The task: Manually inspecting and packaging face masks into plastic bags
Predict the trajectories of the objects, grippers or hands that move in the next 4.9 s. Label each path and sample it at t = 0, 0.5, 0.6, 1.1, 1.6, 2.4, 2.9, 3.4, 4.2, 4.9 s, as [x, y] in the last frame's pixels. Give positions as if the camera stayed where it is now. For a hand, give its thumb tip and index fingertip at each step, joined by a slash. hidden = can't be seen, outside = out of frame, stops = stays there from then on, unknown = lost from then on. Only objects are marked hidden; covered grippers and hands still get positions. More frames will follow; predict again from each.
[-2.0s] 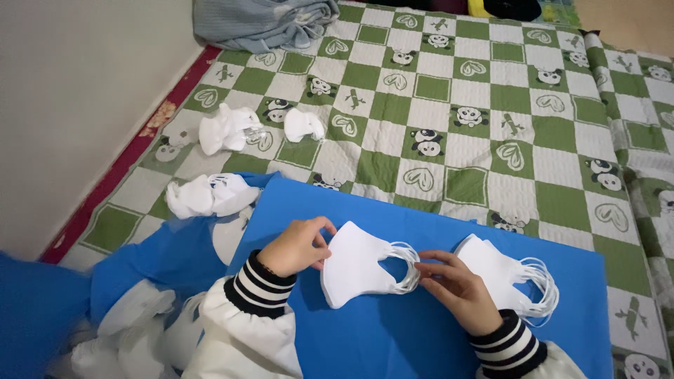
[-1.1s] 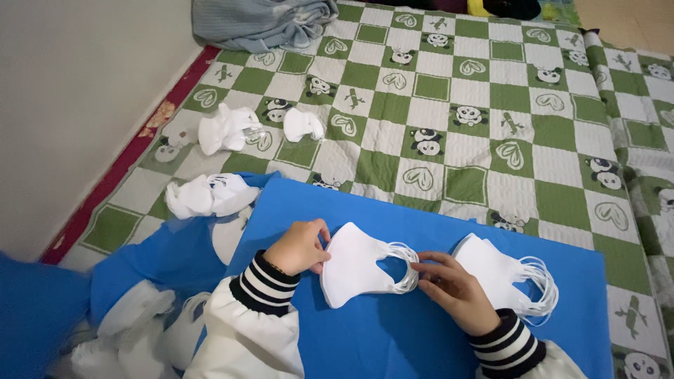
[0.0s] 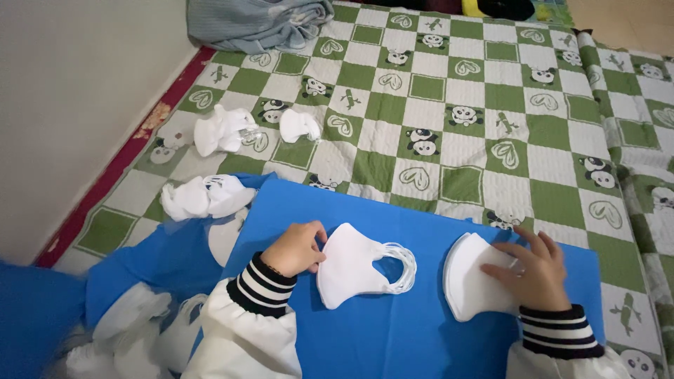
white face mask: [477, 277] [482, 277] [481, 280] [443, 319] [394, 284] [356, 265] stops
left hand: [324, 256]/[325, 245] [330, 247]/[323, 239] [336, 237]/[331, 228] [413, 321]/[413, 315] [370, 284]/[384, 264] [334, 254]/[342, 239] [326, 255]/[336, 238] [321, 254]/[333, 241] stops
right hand: [487, 267]/[497, 247] [508, 258]/[510, 256] [508, 264]/[509, 263] [469, 296]/[467, 296] [464, 291]/[457, 271] [430, 276]/[425, 268] [428, 276]/[415, 270] [426, 277]/[413, 269] [423, 278]/[411, 269] [493, 259]/[490, 245]

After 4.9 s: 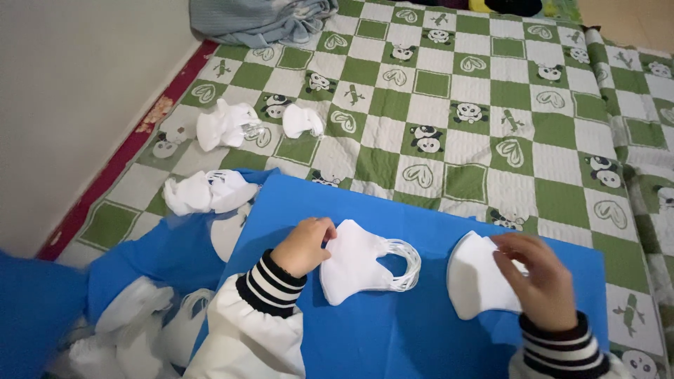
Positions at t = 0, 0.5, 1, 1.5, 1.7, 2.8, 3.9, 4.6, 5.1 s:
white face mask: [479, 275] [480, 276] [486, 276] [475, 294] [450, 326] [361, 268] [356, 262] stops
left hand: [322, 253]/[332, 240] [322, 253]/[332, 241] [323, 251]/[332, 242] [363, 267]/[367, 262] [397, 325]/[411, 278] [340, 261]/[332, 264] [332, 254]/[331, 242] stops
right hand: [497, 257]/[494, 242] [482, 271]/[493, 239] [500, 257]/[511, 246] [493, 293]/[503, 267] [464, 321]/[469, 296] [436, 281]/[436, 258] [425, 274]/[421, 265] stops

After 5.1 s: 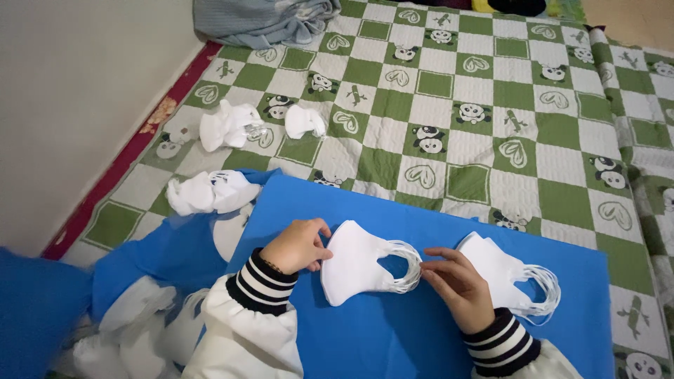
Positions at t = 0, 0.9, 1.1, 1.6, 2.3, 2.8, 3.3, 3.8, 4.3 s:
white face mask: [494, 267] [494, 267] [494, 267] [485, 277] [486, 291] [410, 318] [359, 264] stops
left hand: [332, 253]/[330, 240] [330, 254]/[327, 246] [330, 253]/[328, 245] [331, 254]/[329, 246] [349, 239]/[345, 225] [391, 304]/[414, 265] [337, 254]/[342, 252] [333, 259]/[338, 249] [331, 260]/[338, 249]
right hand: [427, 275]/[420, 267] [423, 277]/[415, 268] [443, 277]/[436, 260] [488, 275]/[502, 242] [511, 290]/[515, 281] [444, 314]/[445, 281] [434, 289]/[443, 248] [432, 282]/[439, 253] [428, 280]/[430, 259]

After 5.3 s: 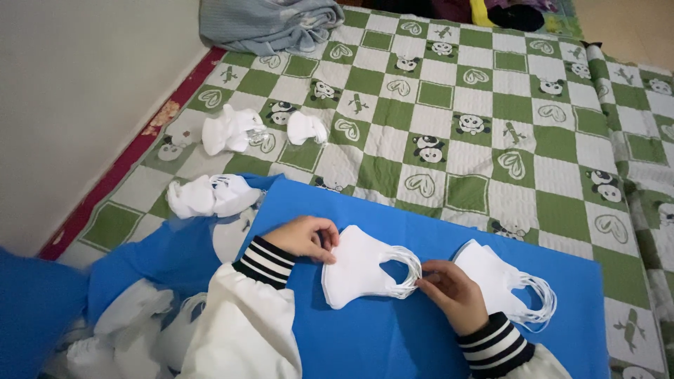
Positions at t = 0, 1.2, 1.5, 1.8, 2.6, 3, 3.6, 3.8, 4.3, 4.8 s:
white face mask: [491, 276] [489, 284] [487, 288] [485, 290] [483, 304] [405, 335] [368, 294] [359, 280] stops
left hand: [335, 264]/[335, 247] [339, 251]/[340, 245] [339, 251]/[339, 247] [339, 251]/[340, 247] [349, 283]/[358, 275] [385, 335]/[397, 305] [350, 279]/[357, 263] [346, 265]/[346, 254] [346, 263]/[343, 245] [345, 262]/[343, 246]
right hand: [419, 284]/[421, 266] [467, 323]/[477, 281] [480, 315]/[480, 292] [486, 315]/[484, 301] [524, 316]/[514, 307] [412, 367]/[399, 349] [453, 305]/[435, 293] [435, 296]/[423, 285] [420, 300]/[413, 289] [419, 301]/[410, 295]

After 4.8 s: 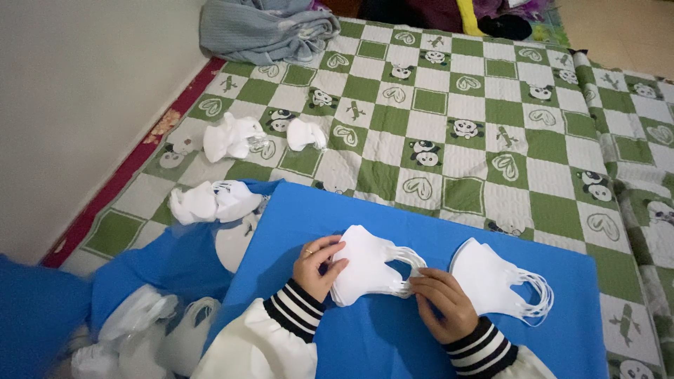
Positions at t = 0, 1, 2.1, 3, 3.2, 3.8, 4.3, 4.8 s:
white face mask: [487, 277] [487, 277] [481, 282] [416, 312] [381, 311] [368, 273] [362, 265] [362, 266]
left hand: [345, 260]/[343, 245] [365, 297]/[360, 242] [364, 294]/[367, 252] [354, 294]/[366, 273] [356, 310]/[366, 284] [348, 277]/[340, 239] [341, 258]/[341, 248] [337, 257]/[339, 246]
right hand: [418, 295]/[410, 289] [422, 293]/[415, 283] [487, 264]/[488, 251] [431, 290]/[433, 282] [397, 290]/[394, 280] [435, 265]/[428, 240] [423, 258]/[428, 227] [422, 264]/[424, 234]

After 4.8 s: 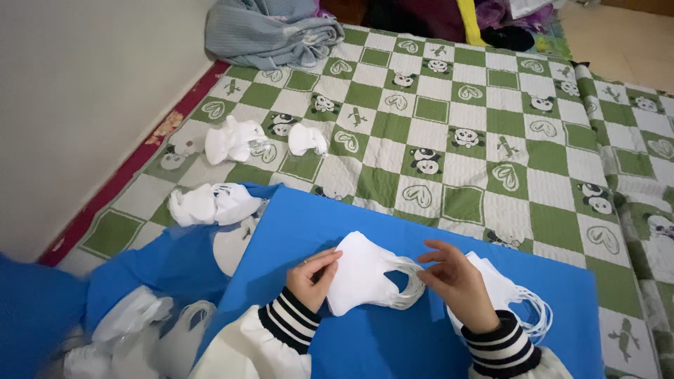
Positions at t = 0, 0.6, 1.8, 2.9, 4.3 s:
white face mask: [495, 285] [495, 285] [495, 285] [479, 296] [482, 303]
left hand: [336, 264]/[338, 253] [341, 265]/[338, 254] [345, 273]/[350, 252] [350, 276]/[353, 261] [343, 269]/[346, 251]
right hand: [422, 273]/[425, 243] [420, 275]/[422, 245] [413, 275]/[409, 259] [494, 278]/[497, 257] [498, 285]/[495, 275]

